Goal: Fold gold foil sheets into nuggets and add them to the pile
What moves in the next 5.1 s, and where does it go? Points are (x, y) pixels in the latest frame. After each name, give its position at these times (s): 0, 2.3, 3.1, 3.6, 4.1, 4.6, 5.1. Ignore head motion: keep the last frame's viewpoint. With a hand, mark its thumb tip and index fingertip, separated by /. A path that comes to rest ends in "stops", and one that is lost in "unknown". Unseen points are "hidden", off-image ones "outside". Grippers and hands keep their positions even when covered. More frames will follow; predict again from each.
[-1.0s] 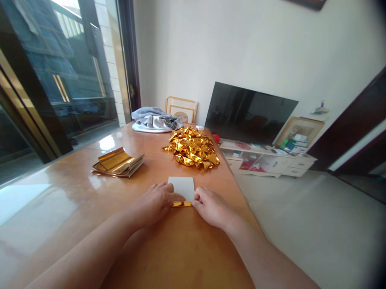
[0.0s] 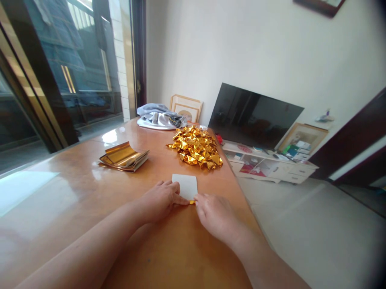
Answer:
gold foil sheet with white back: (185, 189) (183, 188) (184, 189) (184, 189) (187, 181) (183, 178) (177, 170)
right hand: (199, 204)/(198, 207) (181, 214)/(170, 206) (195, 211)/(189, 214) (203, 198)/(200, 202) (198, 193)/(197, 196) (189, 195)/(189, 199) (196, 190)/(194, 182)

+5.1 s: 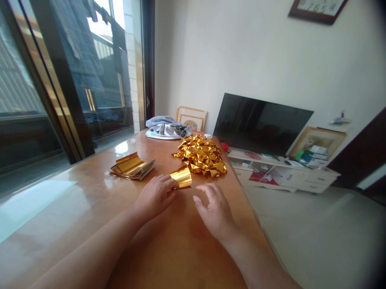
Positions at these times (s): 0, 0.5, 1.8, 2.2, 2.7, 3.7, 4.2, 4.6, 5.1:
gold foil sheet with white back: (180, 178) (184, 194) stops
left hand: (176, 192)/(177, 193) (180, 209)/(181, 213) (171, 205)/(173, 206) (171, 206)/(174, 206) unknown
right hand: (198, 198)/(196, 190) (192, 212)/(191, 212) (194, 206)/(195, 206) (194, 206)/(195, 206) (193, 207)/(195, 205) (197, 207)/(198, 207) (191, 225)/(190, 211) (196, 214)/(197, 215) (187, 219)/(186, 215)

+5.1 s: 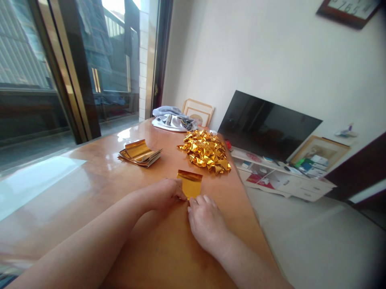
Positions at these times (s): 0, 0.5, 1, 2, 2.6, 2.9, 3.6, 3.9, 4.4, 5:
left hand: (180, 199)/(185, 207) (171, 196)/(176, 201) (172, 194)/(177, 198) (173, 194)/(176, 195) (175, 197)/(175, 196) (174, 196)/(175, 195) (172, 194)/(174, 196) (175, 195)/(175, 194) (174, 194)/(174, 192) (179, 175)/(176, 178)
right hand: (191, 208)/(189, 205) (185, 211)/(187, 206) (184, 210)/(186, 205) (179, 211)/(175, 197) (180, 212)/(180, 199) (189, 210)/(190, 203) (201, 211)/(200, 204) (204, 202)/(205, 208) (198, 196)/(196, 199) (195, 189)/(197, 194)

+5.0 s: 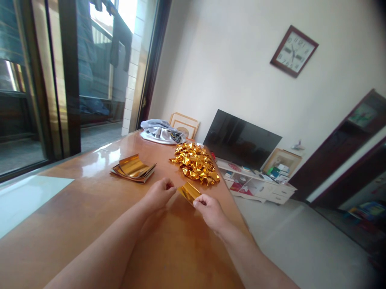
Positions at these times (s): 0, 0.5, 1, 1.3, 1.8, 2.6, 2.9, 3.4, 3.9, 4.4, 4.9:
gold foil sheet with white back: (190, 193) (190, 186) (190, 188) (189, 189) (193, 200) (183, 202) stops
left hand: (178, 189)/(174, 192) (187, 193)/(184, 192) (184, 188)/(179, 188) (178, 195)/(181, 193) (181, 208)/(184, 209) (182, 213)/(184, 214) (172, 215)/(173, 217) (171, 213)/(173, 219) (173, 210)/(171, 213) stops
right hand: (194, 202)/(196, 206) (190, 196)/(191, 200) (189, 194)/(187, 196) (207, 184)/(196, 190) (202, 181)/(197, 187) (193, 215)/(191, 217) (193, 215)/(192, 218) (192, 215)/(191, 219) (191, 210)/(192, 213) stops

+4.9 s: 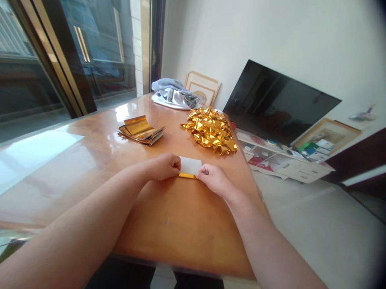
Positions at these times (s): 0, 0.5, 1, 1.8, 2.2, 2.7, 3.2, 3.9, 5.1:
left hand: (176, 174)/(178, 175) (177, 171)/(185, 172) (179, 175)/(186, 179) (194, 175)/(186, 177) (195, 176)/(185, 177) (195, 176)/(186, 177) (180, 173)/(182, 175) (171, 176)/(177, 177) (176, 175)/(173, 174)
right hand: (197, 175)/(200, 179) (198, 176)/(199, 178) (199, 177)/(200, 178) (198, 176)/(201, 178) (202, 176)/(209, 179) (200, 184)/(194, 183) (188, 189)/(193, 184) (175, 194)/(183, 178) (178, 195)/(184, 178)

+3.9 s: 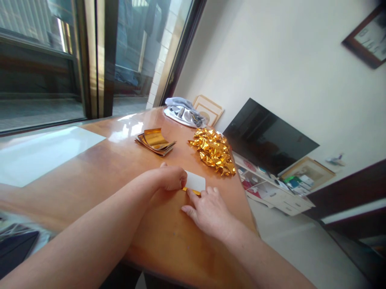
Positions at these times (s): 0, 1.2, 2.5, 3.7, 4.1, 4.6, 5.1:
gold foil sheet with white back: (194, 183) (194, 182) (194, 183) (204, 176) (204, 185) (195, 197) (190, 199)
left hand: (178, 188)/(182, 190) (183, 188)/(179, 187) (180, 186)/(179, 185) (210, 180)/(205, 176) (206, 183)/(206, 178) (201, 185)/(194, 181) (190, 187)/(190, 185)
right hand: (183, 207)/(189, 192) (186, 209)/(191, 193) (207, 186)/(204, 191) (204, 188)/(202, 193) (219, 181)/(217, 175) (206, 192)/(205, 182) (206, 195)/(202, 194)

